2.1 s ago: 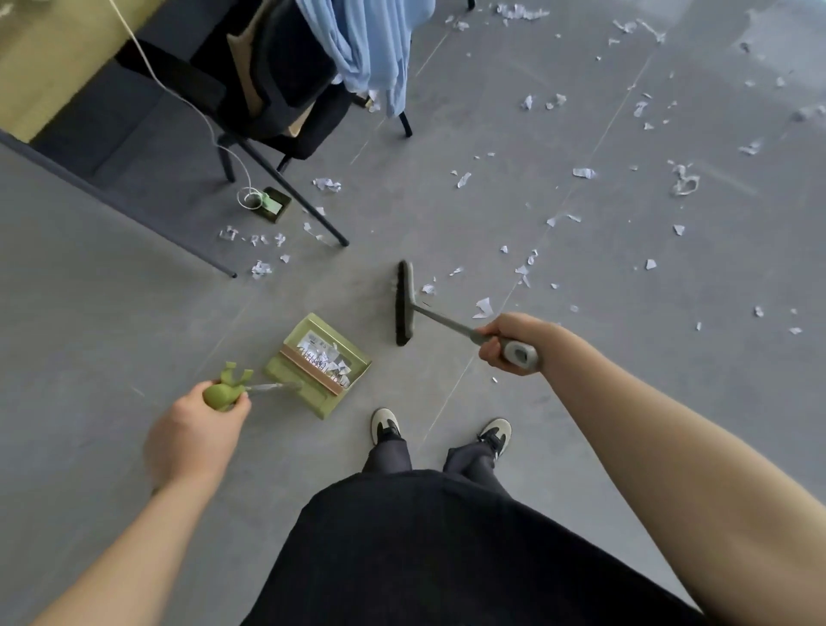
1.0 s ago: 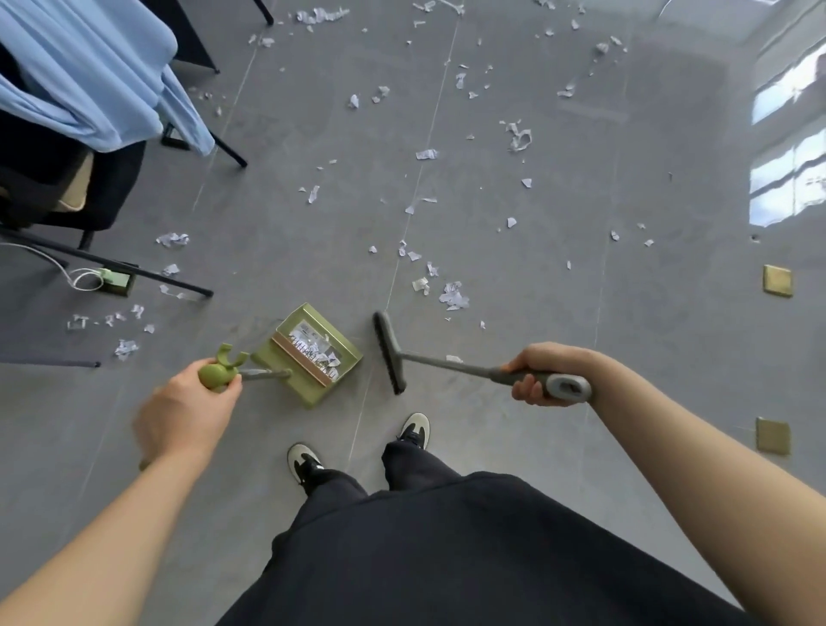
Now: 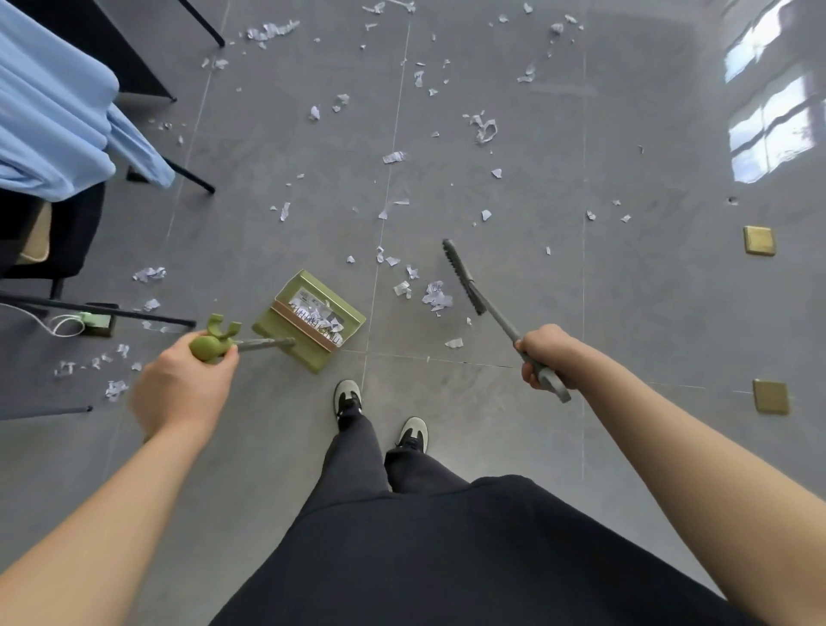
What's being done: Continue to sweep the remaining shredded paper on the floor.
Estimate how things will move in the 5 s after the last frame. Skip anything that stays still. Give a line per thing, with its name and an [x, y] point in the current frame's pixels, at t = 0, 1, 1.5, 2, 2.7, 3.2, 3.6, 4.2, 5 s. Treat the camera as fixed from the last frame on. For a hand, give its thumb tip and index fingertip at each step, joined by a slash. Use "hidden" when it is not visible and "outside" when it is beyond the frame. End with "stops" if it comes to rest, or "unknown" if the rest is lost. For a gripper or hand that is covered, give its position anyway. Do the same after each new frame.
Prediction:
grey long-handled broom: [497, 318] [396, 232] [377, 189] [372, 202] [429, 230] [364, 252] [352, 251] [450, 193] [597, 131]
green long-handled dustpan: [303, 327] [256, 262] [250, 247] [253, 242] [270, 240] [271, 236] [271, 232] [337, 186] [470, 119]
left hand: [229, 346]/[214, 345] [192, 262]/[182, 265] [179, 250]/[170, 250] [185, 235]/[177, 239] [211, 226]/[203, 231] [223, 221]/[216, 225] [221, 227]/[215, 227] [285, 178]/[276, 182] [412, 108]/[398, 119]
right hand: [525, 353]/[523, 354] [408, 266]/[410, 260] [392, 226]/[396, 228] [430, 224]/[429, 227] [447, 264]/[447, 254] [402, 286]/[398, 288] [396, 281]/[396, 278] [481, 231]/[481, 229] [629, 157]/[630, 153]

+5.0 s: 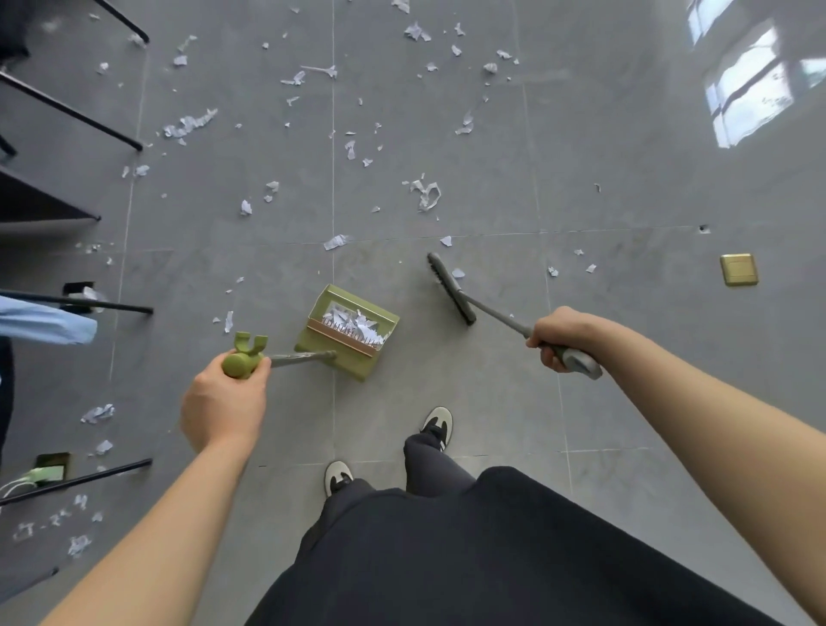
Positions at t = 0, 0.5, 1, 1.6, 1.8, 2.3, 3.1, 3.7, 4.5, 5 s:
grey long-handled broom: [497, 315] [581, 320] [520, 254] [659, 206] [658, 209] [608, 168] [663, 133] [561, 158] [524, 244] [427, 185]
green long-handled dustpan: [343, 337] [388, 291] [397, 242] [443, 197] [463, 188] [493, 177] [489, 155] [435, 183] [344, 230] [312, 236]
left hand: [263, 357]/[251, 368] [307, 305]/[292, 310] [321, 238]/[309, 240] [376, 189]/[359, 193] [395, 183]/[378, 188] [425, 172]/[405, 175] [428, 154]/[406, 161] [370, 184]/[353, 185] [275, 231]/[266, 230] [240, 248]/[230, 251]
right hand: [537, 346]/[536, 343] [595, 358]/[593, 353] [537, 284]/[536, 275] [658, 240]/[654, 231] [667, 238]/[660, 230] [624, 190]/[623, 182] [670, 170]/[671, 162] [597, 181]/[597, 177] [535, 266]/[531, 259] [435, 216]/[435, 208]

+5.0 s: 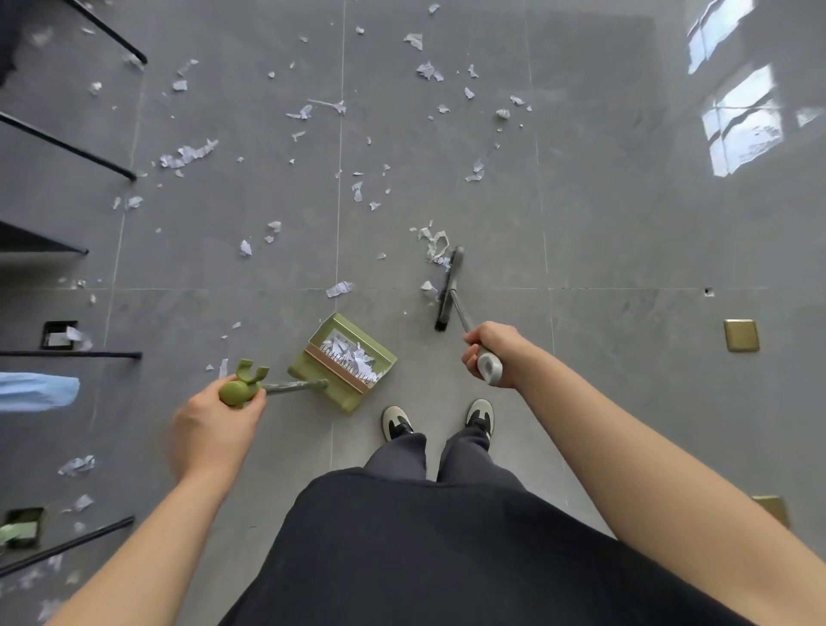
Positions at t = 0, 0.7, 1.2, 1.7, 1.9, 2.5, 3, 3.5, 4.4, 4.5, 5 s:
grey long-handled broom: [462, 312] [314, 340] [364, 300] [453, 205] [479, 166] [502, 167] [507, 180] [482, 236] [438, 227] [435, 227] [376, 219]
green long-handled dustpan: [337, 367] [271, 416] [265, 390] [329, 286] [355, 256] [394, 227] [379, 228] [367, 233] [330, 252] [321, 255] [270, 279]
left hand: [259, 390]/[247, 388] [189, 457]/[178, 463] [189, 432]/[177, 438] [262, 314]/[250, 325] [292, 279]/[279, 288] [335, 246]/[323, 251] [326, 233]/[315, 238] [321, 234]/[314, 234] [273, 263]/[267, 270] [264, 268]/[258, 279] [208, 305]/[200, 314]
right hand: [469, 347]/[470, 339] [351, 357]/[351, 356] [404, 307]/[402, 306] [493, 215]/[490, 214] [519, 179]/[518, 176] [542, 190]/[542, 194] [549, 203]/[549, 209] [517, 267]/[516, 273] [478, 256]/[477, 256] [470, 254]/[469, 256] [397, 239]/[399, 235]

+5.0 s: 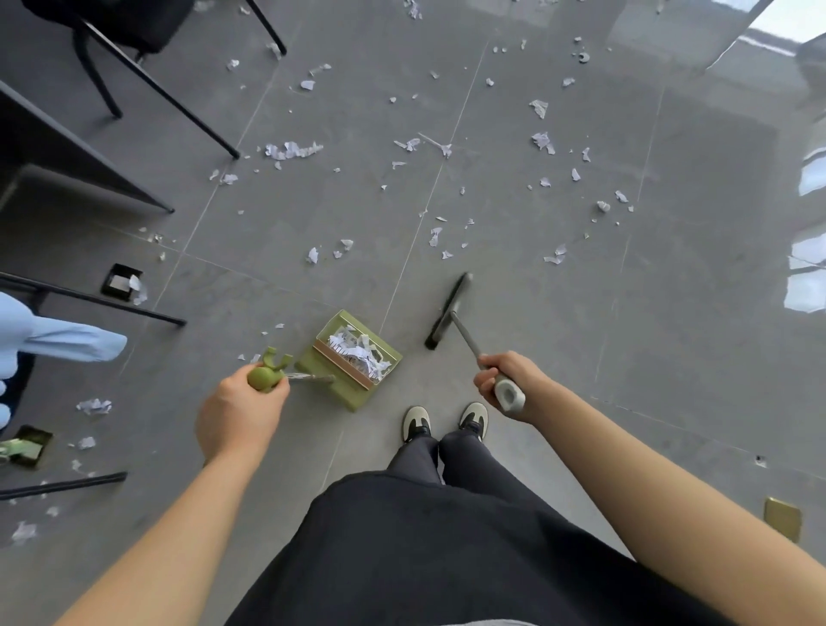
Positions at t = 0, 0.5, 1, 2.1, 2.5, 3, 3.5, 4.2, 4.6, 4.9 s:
grey long-handled broom: [466, 337] [437, 303] [389, 246] [526, 192] [555, 200] [592, 160] [520, 97] [548, 65] [607, 100] [630, 118]
green long-handled dustpan: [345, 364] [330, 351] [355, 312] [411, 235] [438, 214] [461, 181] [449, 138] [448, 78] [484, 75] [503, 80]
left hand: [280, 377]/[269, 381] [264, 370]/[254, 379] [284, 347]/[272, 352] [354, 252]/[342, 261] [378, 222]/[364, 227] [405, 180]/[389, 179] [389, 131]/[374, 130] [397, 69]/[387, 67] [437, 54]/[425, 55] [458, 58]/[447, 58]
right hand: [481, 366]/[483, 361] [464, 335]/[467, 332] [420, 260]/[419, 256] [569, 204]/[565, 203] [596, 223]/[600, 219] [623, 183]/[625, 180] [544, 120]/[547, 115] [574, 87]/[576, 80] [630, 124]/[632, 120] [684, 137]/[684, 138]

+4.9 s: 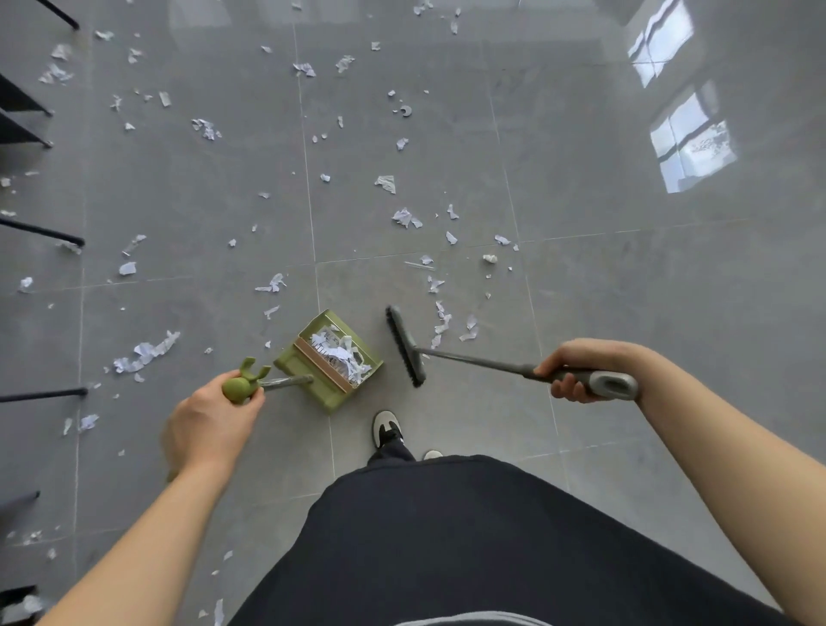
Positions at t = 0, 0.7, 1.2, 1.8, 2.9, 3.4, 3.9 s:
grey long-handled broom: [478, 361] [493, 337] [584, 290] [600, 227] [562, 269] [508, 243] [526, 189]
green long-handled dustpan: [324, 364] [352, 357] [404, 317] [451, 270] [420, 272] [405, 283] [407, 274]
left hand: [257, 387]/[246, 383] [289, 369]/[280, 364] [341, 327]/[330, 319] [403, 290]/[388, 284] [370, 284]/[362, 284] [353, 296]/[344, 299] [355, 295]/[344, 294]
right hand: [541, 378]/[542, 381] [534, 380]/[531, 379] [602, 329]/[603, 329] [612, 260]/[615, 253] [575, 294]/[570, 288] [528, 266]/[529, 265] [539, 218]/[542, 211]

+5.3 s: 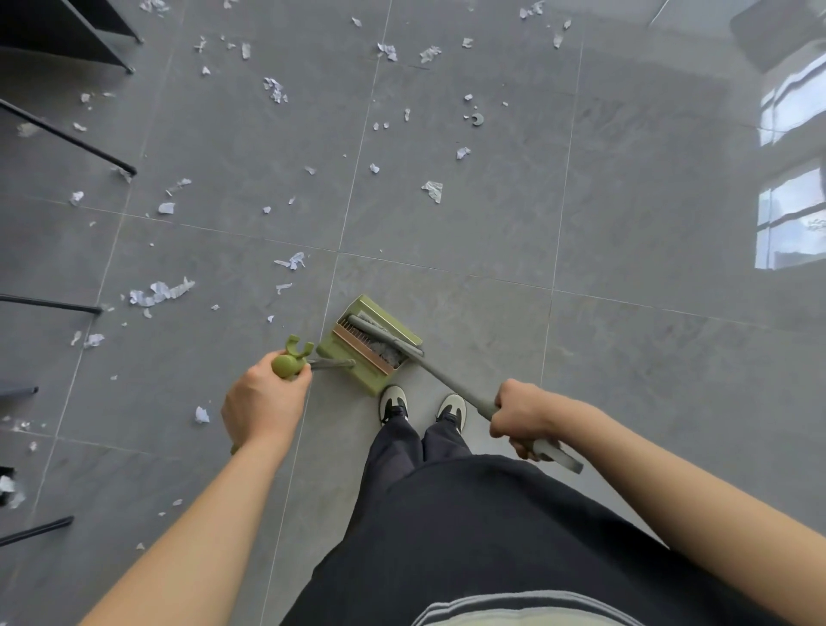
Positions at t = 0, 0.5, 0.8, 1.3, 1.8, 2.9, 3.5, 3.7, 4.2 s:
grey long-handled broom: [445, 378] [447, 363] [440, 338] [442, 268] [499, 167] [404, 132] [343, 77] [358, 66] [427, 48]
green long-handled dustpan: [364, 350] [352, 347] [336, 330] [325, 268] [336, 171] [245, 84] [219, 78] [220, 72] [253, 74]
left hand: [303, 363]/[293, 364] [278, 366]/[269, 378] [266, 347]/[256, 365] [257, 279]/[247, 296] [263, 190]/[258, 207] [162, 105]/[157, 129] [124, 102]/[120, 124] [133, 93]/[128, 112] [168, 86]/[162, 104]
right hand: [503, 426]/[505, 426] [499, 408]/[505, 408] [494, 381]/[500, 381] [491, 304]/[497, 309] [545, 187]/[545, 190] [462, 132]/[463, 128] [382, 93]/[382, 83] [392, 85]/[390, 83] [472, 57]/[468, 55]

